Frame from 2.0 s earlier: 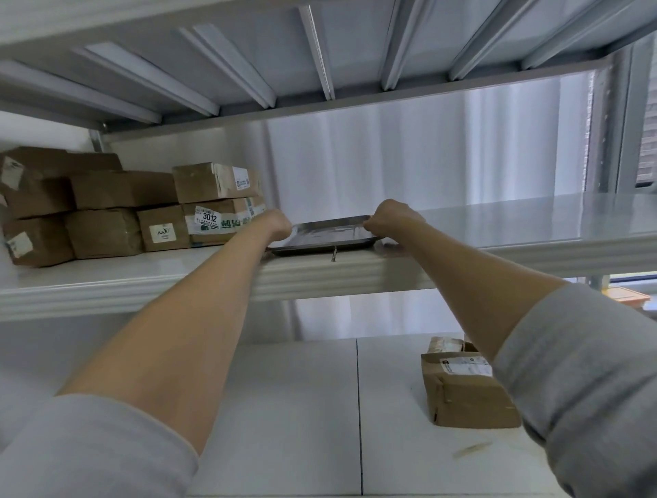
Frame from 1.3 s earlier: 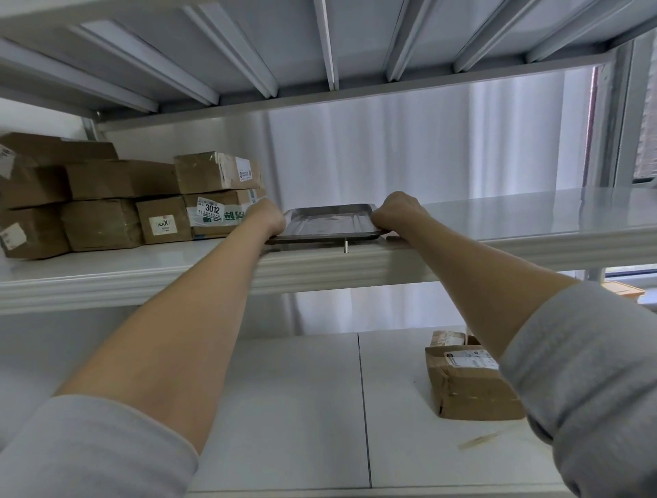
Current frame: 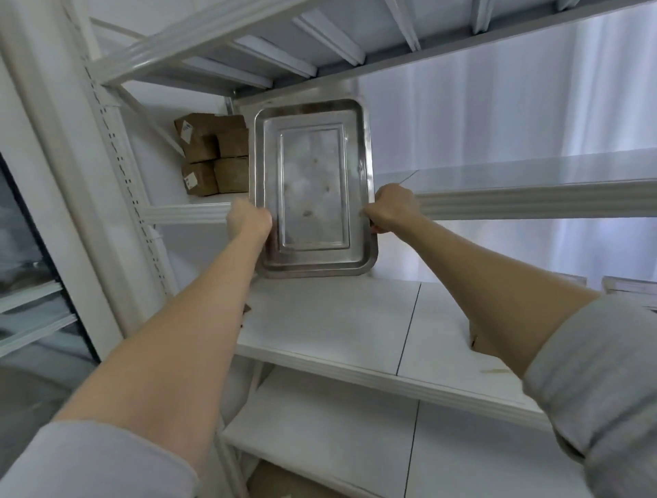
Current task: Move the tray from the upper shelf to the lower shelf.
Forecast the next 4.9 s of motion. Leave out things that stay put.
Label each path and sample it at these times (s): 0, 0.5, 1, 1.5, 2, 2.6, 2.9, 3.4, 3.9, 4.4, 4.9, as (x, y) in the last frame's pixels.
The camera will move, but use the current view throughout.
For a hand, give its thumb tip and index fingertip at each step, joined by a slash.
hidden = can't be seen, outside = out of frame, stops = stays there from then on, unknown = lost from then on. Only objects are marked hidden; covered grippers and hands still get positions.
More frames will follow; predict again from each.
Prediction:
rectangular metal tray: (312, 188) (310, 286) (369, 328) (383, 311) (383, 311) (393, 301) (390, 302) (387, 305) (387, 310) (391, 312) (395, 311)
left hand: (255, 209)/(247, 205) (265, 325)/(269, 332) (320, 353)/(326, 352) (340, 314)/(347, 315) (348, 292)/(355, 293) (350, 310)/(349, 311) (344, 311)/(347, 309) (346, 301)/(344, 305) (350, 310)/(347, 311) (352, 319)/(349, 316) (359, 317)/(356, 313)
right hand: (373, 215)/(374, 216) (373, 307)/(366, 300) (421, 351)/(421, 349) (428, 330)/(427, 331) (418, 317)/(416, 320) (411, 321)/(409, 320) (407, 318)/(405, 317) (425, 329)/(436, 332) (426, 328)/(438, 329) (425, 329)/(434, 327) (428, 328)/(440, 327)

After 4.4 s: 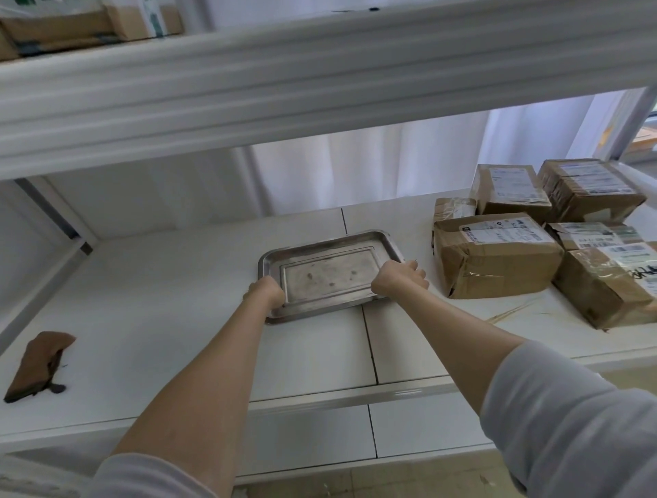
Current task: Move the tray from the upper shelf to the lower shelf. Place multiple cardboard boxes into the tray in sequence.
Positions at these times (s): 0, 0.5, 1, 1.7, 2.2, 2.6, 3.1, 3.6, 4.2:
rectangular metal tray: (331, 275) (337, 272) (337, 272) (393, 276) stops
crumpled cardboard box with white label: (497, 256) (497, 256) (497, 256) (497, 256) (496, 258) (495, 257) (461, 223) (411, 219) (407, 218)
left hand: (272, 301)/(265, 293) (283, 296)/(274, 286) (284, 293)/(276, 286) (372, 242)/(352, 220) (475, 221)/(441, 227) (484, 235)/(457, 248) (435, 176)/(420, 209) (375, 183)/(377, 210) (390, 189)/(378, 219)
right hand: (386, 288)/(392, 277) (390, 286)/(399, 275) (390, 284)/(398, 273) (409, 228)/(408, 219) (512, 209)/(519, 211) (515, 224)/(528, 229) (497, 169)/(507, 200) (449, 187)/(455, 201) (450, 197)/(439, 193)

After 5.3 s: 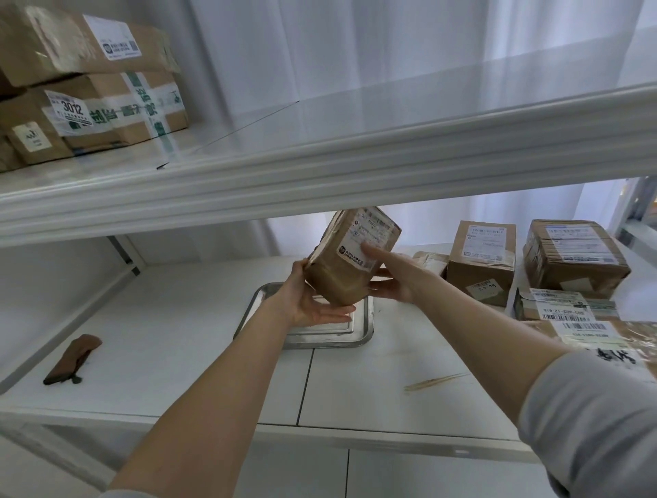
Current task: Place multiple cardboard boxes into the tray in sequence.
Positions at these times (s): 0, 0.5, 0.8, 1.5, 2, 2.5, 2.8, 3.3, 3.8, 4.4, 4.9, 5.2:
crumpled cardboard box with white label: (351, 255) (345, 266) (340, 268) (334, 268) (320, 274) (312, 275) (302, 276) (290, 270) (286, 276) (266, 302) stops
left hand: (314, 259)/(339, 287) (327, 244)/(333, 272) (336, 279)/(333, 276) (306, 274)/(311, 273) (308, 265)/(315, 276) (283, 269)/(311, 280) (274, 272)/(300, 280) (289, 263)/(256, 250) (273, 273)/(263, 252) (244, 305)/(247, 284) (243, 297)/(239, 286) (245, 285)/(234, 272)
right hand: (358, 247)/(360, 260) (361, 273)/(363, 259) (357, 274)/(364, 263) (352, 264)/(351, 272) (352, 245)/(349, 264) (329, 262)/(331, 278) (322, 267)/(324, 277) (307, 260)/(320, 259) (276, 274)/(294, 281) (257, 295)/(263, 301) (254, 300)/(266, 304) (265, 289)/(283, 292)

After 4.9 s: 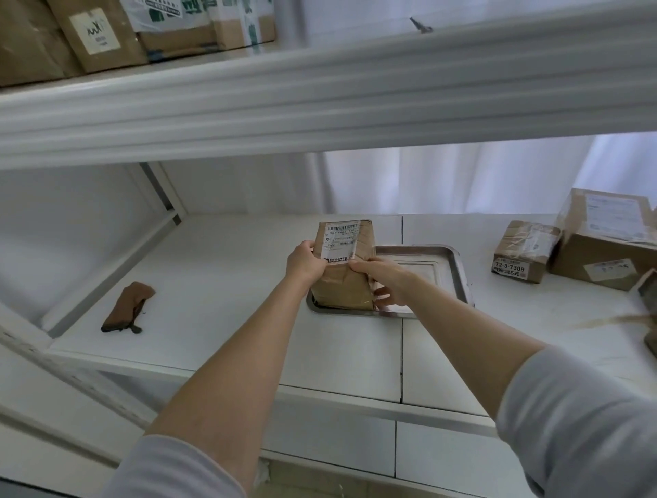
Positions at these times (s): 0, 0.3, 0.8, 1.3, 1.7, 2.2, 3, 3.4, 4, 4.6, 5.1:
stained cardboard box with label and diagonal sticker: (606, 238) (606, 238) (606, 238) (606, 238) (608, 237) (608, 255) (520, 229) (485, 234) (479, 244) (464, 256) (460, 254)
left hand: (326, 256)/(317, 243) (330, 243)/(314, 227) (450, 236)/(439, 215) (610, 245)/(578, 236) (632, 229)/(573, 244) (652, 214)/(614, 233) (531, 222)/(502, 229) (519, 236)/(459, 225) (542, 259)/(447, 225) (467, 290)/(431, 228) (457, 246)/(463, 254)
right hand: (347, 261)/(352, 267) (360, 249)/(371, 254) (469, 234)/(480, 234) (634, 224)/(650, 221) (648, 227)/(647, 234) outside (572, 219)/(571, 224) (516, 227)/(516, 233) (493, 244)/(508, 229) (518, 254)/(521, 243) (524, 225)/(512, 228)

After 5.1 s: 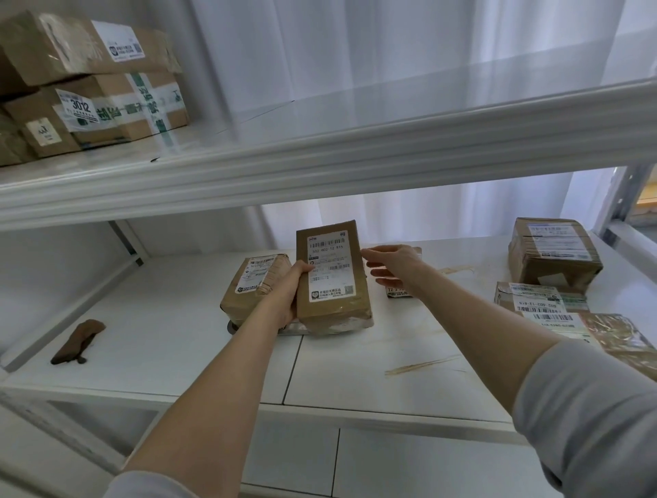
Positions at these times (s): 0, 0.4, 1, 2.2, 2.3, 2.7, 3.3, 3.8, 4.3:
stained cardboard box with label and diagonal sticker: (333, 277) (332, 273) (335, 276) (333, 272) (333, 272) (338, 268) (337, 265) (347, 261) (350, 264)
left hand: (316, 270)/(323, 277) (300, 268)/(315, 275) (325, 257)/(318, 261) (309, 252)/(329, 268) (307, 252)/(327, 268) (317, 247)/(314, 254) (331, 266)/(315, 258) (333, 246)/(328, 235) (347, 251)/(333, 240)
right hand: (360, 252)/(363, 254) (348, 260)/(354, 275) (359, 277)/(358, 264) (344, 249)/(355, 266) (345, 251)/(353, 270) (354, 269)/(364, 267) (355, 258)/(376, 255) (335, 250)/(345, 264) (349, 242)/(359, 263)

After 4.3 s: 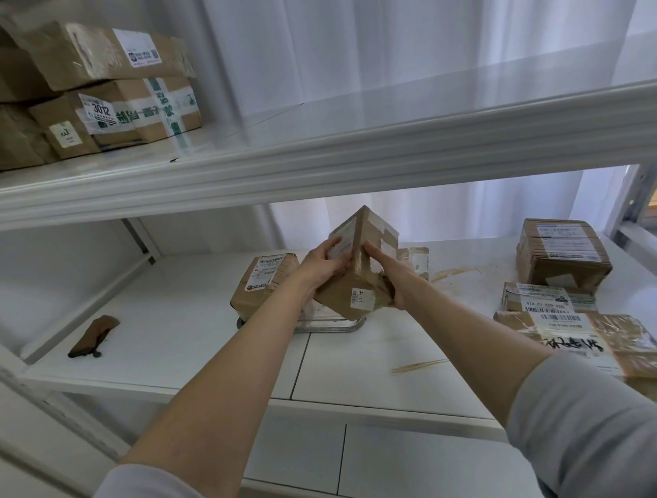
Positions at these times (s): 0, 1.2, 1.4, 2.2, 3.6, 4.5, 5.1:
stained cardboard box with label and diagonal sticker: (358, 263) (318, 283) (320, 286) (312, 285) (319, 286) stops
flat taped cardboard box with black handwriting: (577, 341) (577, 341) (577, 341) (577, 341) (577, 341) (441, 332) (408, 324)
left hand: (355, 250)/(341, 239) (284, 283)/(277, 261) (275, 292)/(280, 274) (265, 291)/(282, 291) (486, 307)/(481, 289) (423, 308)/(404, 291) (402, 317)/(391, 323)
right hand: (357, 242)/(367, 262) (320, 273)/(331, 287) (329, 275)/(335, 287) (312, 287)/(328, 284) (520, 275)/(522, 270) (473, 320)/(496, 332) (422, 320)/(437, 329)

